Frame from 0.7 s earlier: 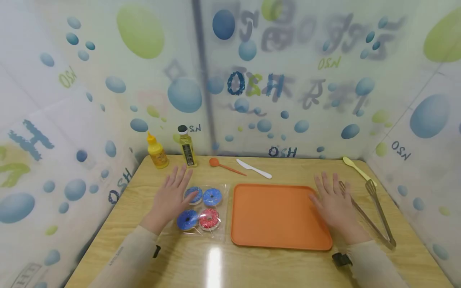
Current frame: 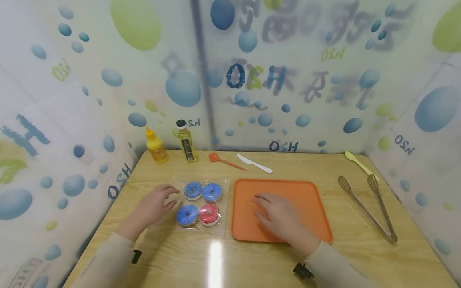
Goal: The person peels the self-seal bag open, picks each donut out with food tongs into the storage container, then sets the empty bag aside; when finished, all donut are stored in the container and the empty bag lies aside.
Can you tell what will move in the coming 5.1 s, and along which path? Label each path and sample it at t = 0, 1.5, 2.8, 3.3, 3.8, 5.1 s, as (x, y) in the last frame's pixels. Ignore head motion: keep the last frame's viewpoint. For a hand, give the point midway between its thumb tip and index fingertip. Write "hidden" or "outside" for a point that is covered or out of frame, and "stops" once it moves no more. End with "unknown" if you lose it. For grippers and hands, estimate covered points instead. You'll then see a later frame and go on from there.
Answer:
left hand: (174, 197) (168, 209) stops
right hand: (249, 207) (210, 232) (214, 229) (222, 227) (227, 226) (211, 214)

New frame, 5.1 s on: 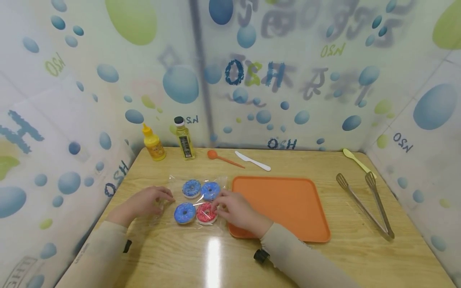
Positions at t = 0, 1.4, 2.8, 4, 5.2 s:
right hand: (209, 212) (227, 211) (217, 201) (223, 201) (229, 194)

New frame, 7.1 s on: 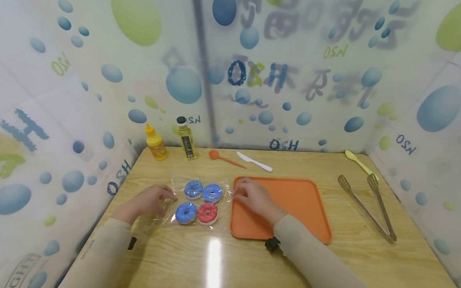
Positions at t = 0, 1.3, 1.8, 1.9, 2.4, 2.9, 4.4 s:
left hand: (167, 206) (170, 206) (174, 198) (178, 196) (201, 195) (209, 195) (211, 195)
right hand: (229, 197) (240, 194) (233, 204) stops

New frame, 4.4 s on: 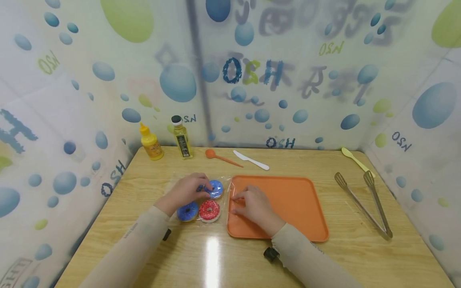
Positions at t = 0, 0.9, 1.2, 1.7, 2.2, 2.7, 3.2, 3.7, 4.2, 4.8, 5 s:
left hand: (207, 195) (208, 192) (207, 194) (206, 192) (206, 189) (202, 184) stops
right hand: (228, 205) (228, 206) (228, 206) (228, 206) (228, 206) (228, 205) (239, 201) (297, 195) (352, 196) (368, 200) (369, 202)

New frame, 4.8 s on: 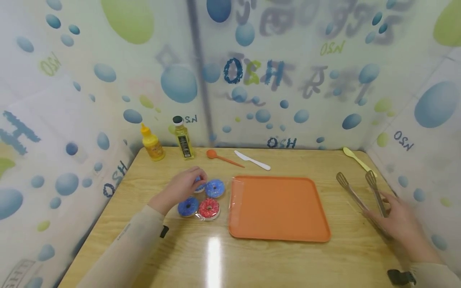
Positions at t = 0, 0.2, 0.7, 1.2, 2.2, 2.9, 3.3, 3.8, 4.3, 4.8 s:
brown food tongs: (370, 203) (370, 203) (369, 200) (351, 195) (284, 201) (255, 199) (249, 196) (246, 196) (247, 197) (256, 201)
right hand: (370, 200) (371, 202) (371, 202) (353, 199) (288, 204) (257, 201) (253, 198) (248, 198) (248, 198) (259, 202)

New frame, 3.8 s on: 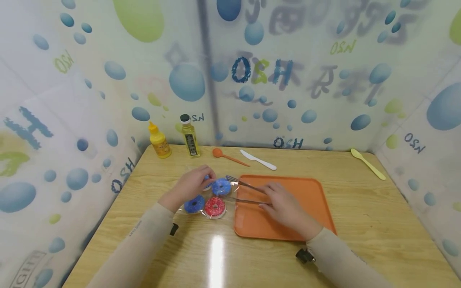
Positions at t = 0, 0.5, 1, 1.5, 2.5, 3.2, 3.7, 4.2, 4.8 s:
brown food tongs: (254, 195) (255, 196) (265, 199) (284, 203) (334, 202) (341, 205) (322, 207) (294, 209) (267, 207)
blue frosted donut: (221, 187) (221, 188) (230, 190) (248, 191) (297, 188) (302, 188) stops
right hand: (254, 197) (254, 198) (265, 202) (286, 205) (337, 207) (344, 211) (325, 211) (298, 213) (271, 209)

